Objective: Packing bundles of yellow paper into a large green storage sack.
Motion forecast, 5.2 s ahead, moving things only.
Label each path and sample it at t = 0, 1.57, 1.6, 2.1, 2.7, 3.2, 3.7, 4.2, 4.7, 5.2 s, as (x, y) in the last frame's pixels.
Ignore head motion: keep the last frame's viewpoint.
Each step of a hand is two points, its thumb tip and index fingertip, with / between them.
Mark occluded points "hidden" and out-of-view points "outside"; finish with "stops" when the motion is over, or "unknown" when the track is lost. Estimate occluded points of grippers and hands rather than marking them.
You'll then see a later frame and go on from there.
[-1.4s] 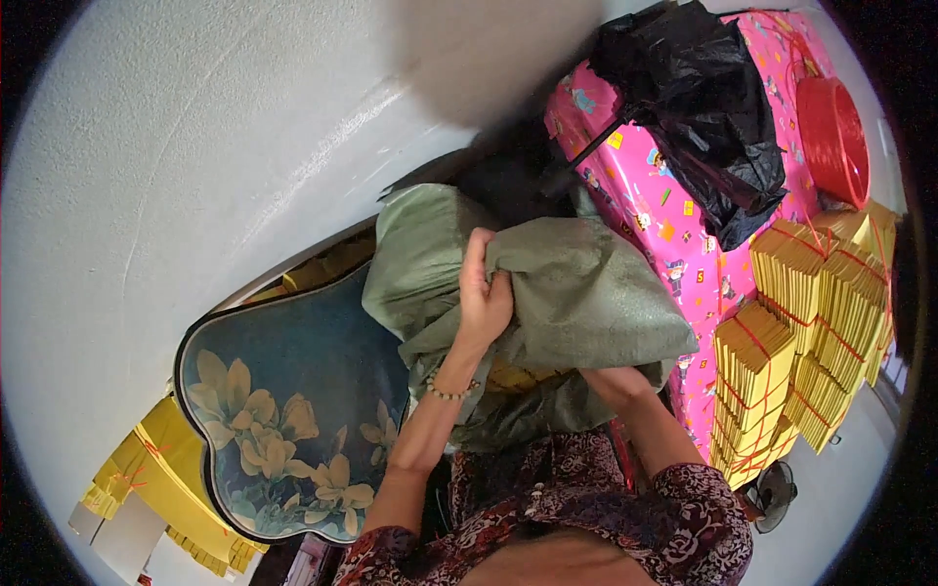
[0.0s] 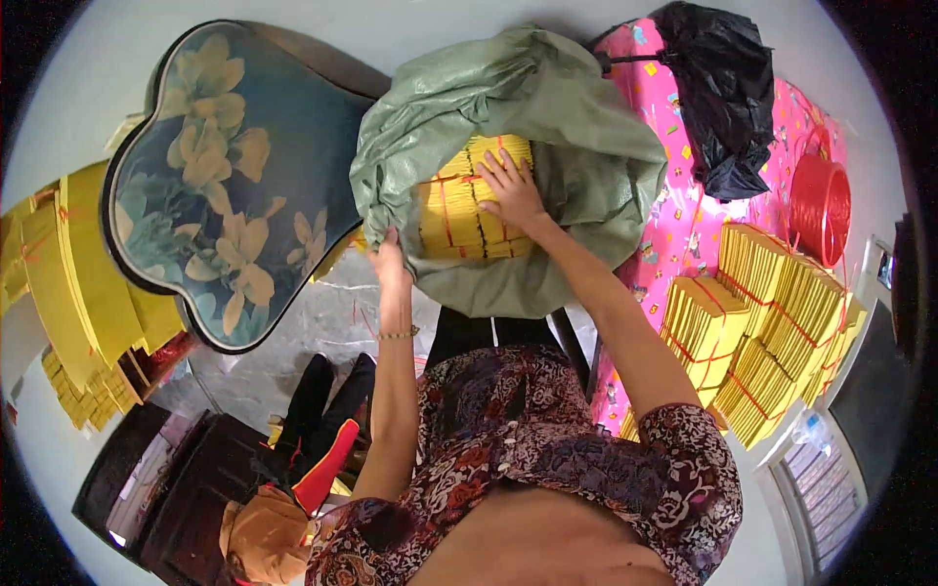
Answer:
large green woven sack: (506, 173) (501, 188) (501, 188) (506, 189) (512, 171) (506, 196) (500, 185) (499, 189) (501, 202) (456, 212)
left hand: (389, 224)/(380, 219) (444, 275)/(443, 279) (444, 275)/(443, 279) (433, 285)/(432, 283) (459, 278)/(451, 295) (441, 307)/(458, 301) (481, 303)/(467, 296) (475, 302)/(468, 288) (470, 308)/(463, 295) (374, 307)/(374, 300)
right hand: (479, 206)/(478, 165) (495, 252)/(488, 242) (499, 254)/(491, 243) (487, 235)/(479, 227) (497, 259)/(488, 249) (501, 247)/(490, 241) (514, 258)/(502, 251) (524, 233)/(510, 228) (490, 263)/(476, 255) (460, 247)/(445, 223)

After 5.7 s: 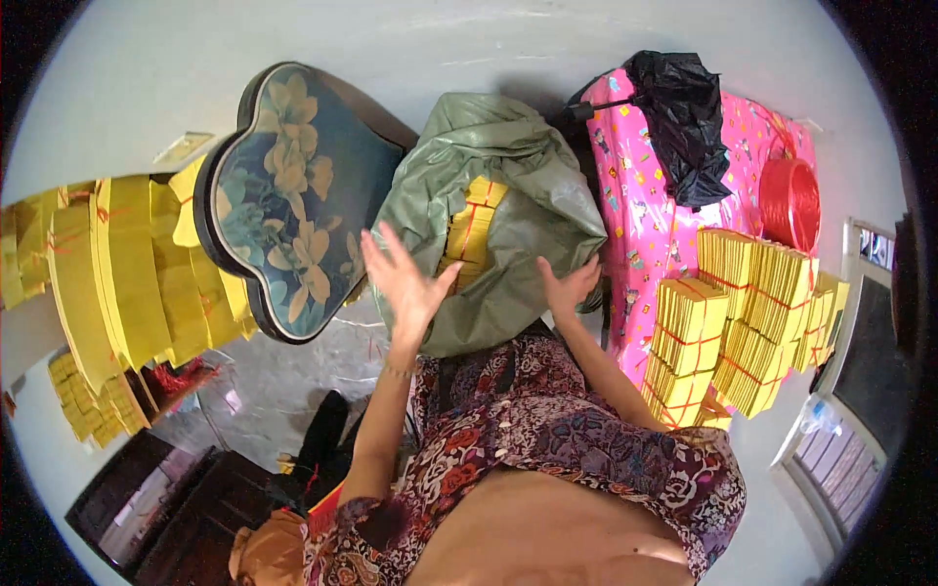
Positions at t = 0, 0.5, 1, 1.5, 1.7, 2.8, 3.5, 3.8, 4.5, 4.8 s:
large green woven sack: (488, 223) (489, 215) (479, 208) (487, 214) (489, 211) (466, 154) (466, 154) (466, 154) (485, 151) (495, 149)
yellow paper bundle tied with red string: (712, 412) (712, 412) (712, 412) (712, 412) (712, 412) (684, 397) (690, 379) (556, 245) (474, 179) (469, 146)
left hand: (454, 266)/(381, 224) (392, 190)/(395, 181) (373, 212)/(377, 201) (378, 187)/(358, 179) (408, 173)/(386, 145) (681, 389)/(687, 367) (659, 405)/(693, 380) (513, 174)/(522, 187) (414, 51)/(419, 44) (428, 52)/(437, 44)
right hand: (542, 257)/(595, 247) (546, 222)/(552, 220) (560, 207)/(568, 196) (555, 216)/(586, 215) (579, 262)/(602, 257) (683, 420)/(674, 403) (671, 439)/(674, 408) (608, 290)/(593, 266) (497, 172)/(507, 201) (495, 123)/(502, 164)

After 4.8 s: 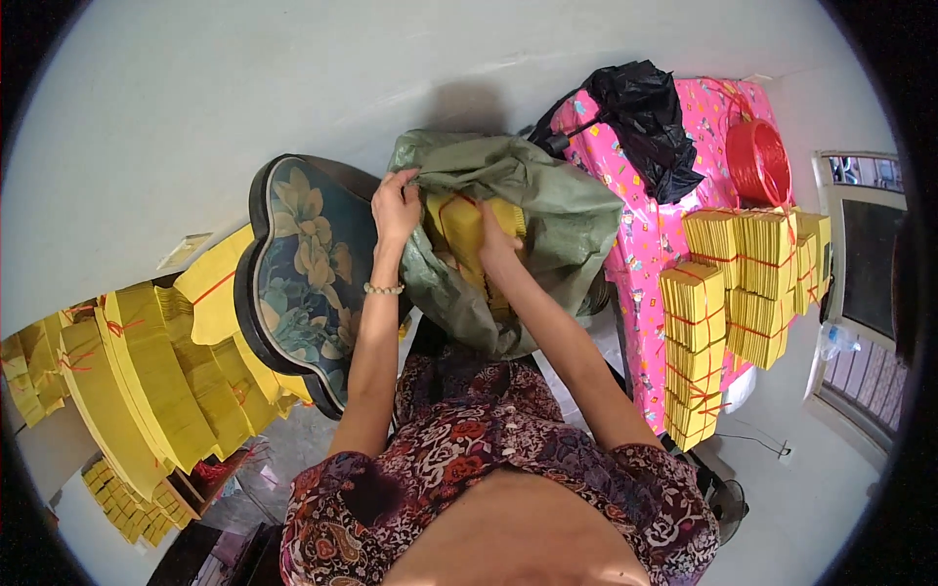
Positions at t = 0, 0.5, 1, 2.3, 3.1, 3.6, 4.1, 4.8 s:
large green woven sack: (501, 239) (493, 238) (462, 235) (360, 206) (360, 206) (360, 206) (375, 210) (384, 196)
yellow paper bundle tied with red string: (469, 229) (441, 210) (430, 193) (331, 164) stops
yellow paper bundle tied with red string: (692, 420) (692, 420) (692, 420) (648, 349) (625, 372) (567, 367) (381, 211) (371, 159)
left hand: (409, 187)/(413, 172) (401, 188)/(401, 174) (392, 188)/(393, 176) (608, 353)/(621, 326) (610, 365)/(627, 339) (544, 342)/(550, 338) (374, 144)/(380, 105) (352, 105)/(361, 91)
right hand: (493, 215)/(509, 242) (457, 197)/(451, 211) (427, 182)/(429, 188) (662, 372)/(651, 355) (629, 400)/(622, 385) (591, 416)/(582, 390) (424, 232)/(414, 230) (398, 144)/(435, 184)

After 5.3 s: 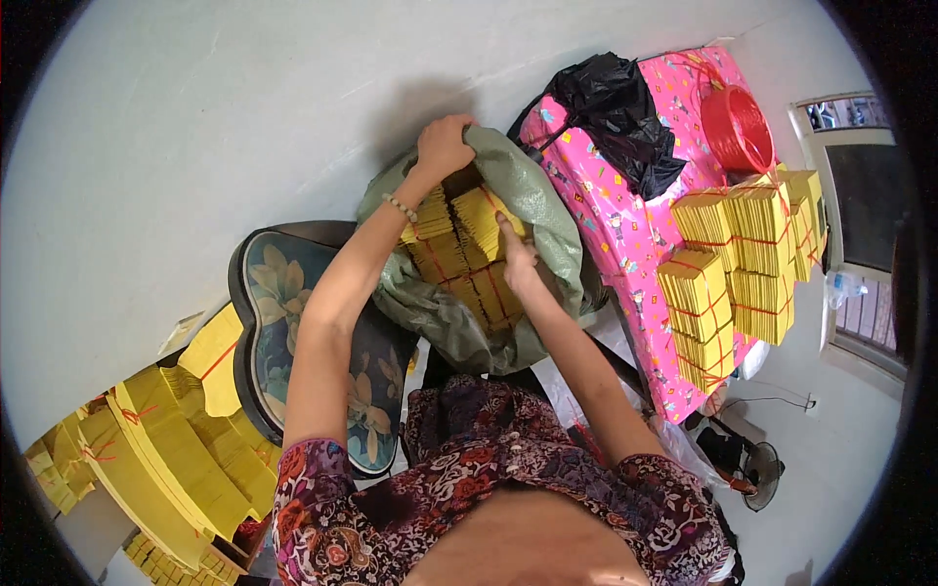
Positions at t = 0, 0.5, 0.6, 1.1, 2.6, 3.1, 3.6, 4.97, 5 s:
yellow paper bundle tied with red string: (488, 221) (468, 204) stops
yellow paper bundle tied with red string: (705, 353) (705, 353) (705, 353) (705, 353) (705, 353) (700, 340) (683, 368) (493, 272) (492, 264)
left hand: (463, 146)/(474, 128) (454, 147)/(468, 130) (451, 148)/(465, 131) (443, 151)/(457, 133) (642, 327)/(636, 309) (694, 340)/(670, 318) (672, 364)/(663, 345) (455, 247)/(483, 267) (451, 240)/(478, 262)
right hand: (507, 222)/(522, 238) (488, 210)/(486, 210) (482, 203)/(482, 203) (485, 216)/(472, 213) (645, 384)/(637, 381) (719, 351)/(705, 338) (668, 402)/(656, 392) (499, 273)/(521, 273) (494, 266)/(519, 270)

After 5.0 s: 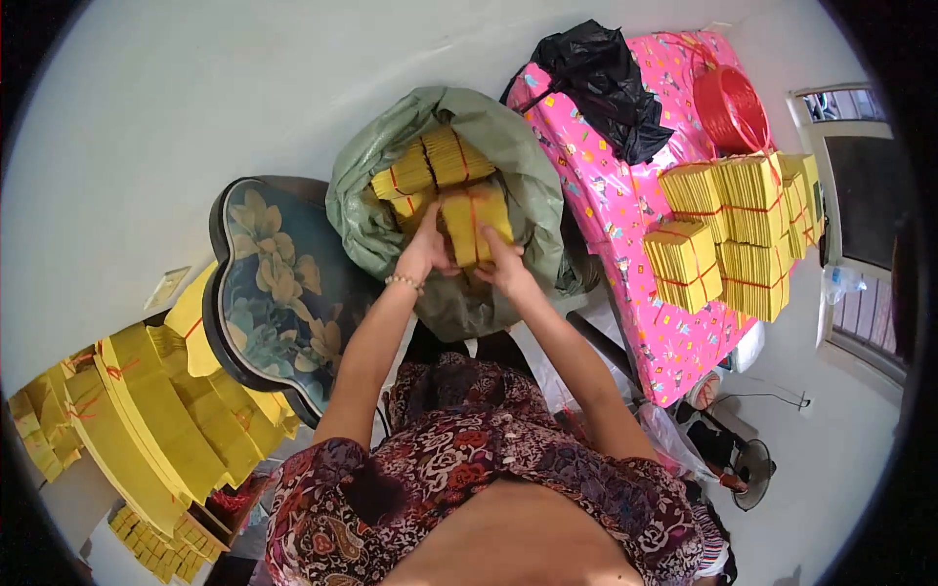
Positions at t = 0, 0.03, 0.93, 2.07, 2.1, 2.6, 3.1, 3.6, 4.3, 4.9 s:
yellow paper bundle tied with red string: (683, 264) (683, 264) (683, 264) (683, 267) (678, 267) (641, 287) (570, 313) (489, 303) (429, 269) (418, 249)
left hand: (444, 202)/(470, 227) (440, 196)/(466, 222) (429, 203)/(455, 205) (669, 260)/(651, 236) (664, 262)/(645, 235) (614, 268)/(598, 248) (488, 285)/(500, 275) (425, 302)/(421, 288) (407, 333)/(400, 326) (421, 270)/(397, 245)
right hand: (483, 228)/(507, 237) (480, 222)/(506, 234) (489, 216)/(488, 218) (701, 291)/(687, 274) (696, 291)/(683, 274) (647, 310)/(654, 298) (593, 340)/(608, 302) (528, 314)/(531, 294) (431, 252)/(486, 279) (425, 256)/(412, 250)

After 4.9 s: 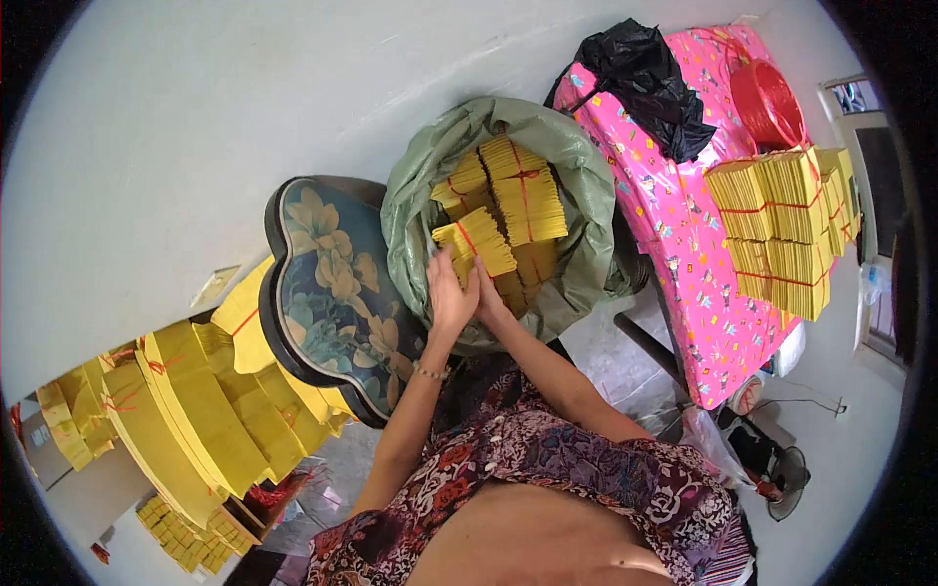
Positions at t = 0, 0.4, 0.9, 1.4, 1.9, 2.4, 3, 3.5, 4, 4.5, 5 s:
large green woven sack: (498, 223) (498, 223) (498, 223) (498, 223) (511, 227) (516, 239) (516, 239) (516, 239) (516, 239) (486, 238) (512, 240)
yellow paper bundle tied with red string: (475, 246) (479, 241) (468, 224) (473, 218) stops
yellow paper bundle tied with red string: (802, 267) (802, 267) (802, 267) (802, 267) (802, 267) (802, 267) (810, 265) (811, 299) (646, 328) (540, 304) (558, 311)
left hand: (476, 269)/(452, 244) (450, 215)/(437, 223) (433, 200)/(422, 207) (442, 225)/(423, 220) (514, 362)/(501, 343) (652, 262)/(648, 254) (781, 258)/(755, 256) (775, 286)/(765, 278) (563, 321)/(558, 302) (503, 283)/(516, 293) (530, 277)/(538, 304)
right hand: (477, 256)/(463, 252) (481, 252)/(477, 247) (465, 241)/(469, 241) (493, 291)/(506, 278) (553, 327)/(556, 327) (697, 321)/(694, 316) (807, 278)/(799, 269) (795, 326)/(811, 312) (647, 368)/(673, 320) (602, 297)/(613, 279) (629, 320)/(621, 304)

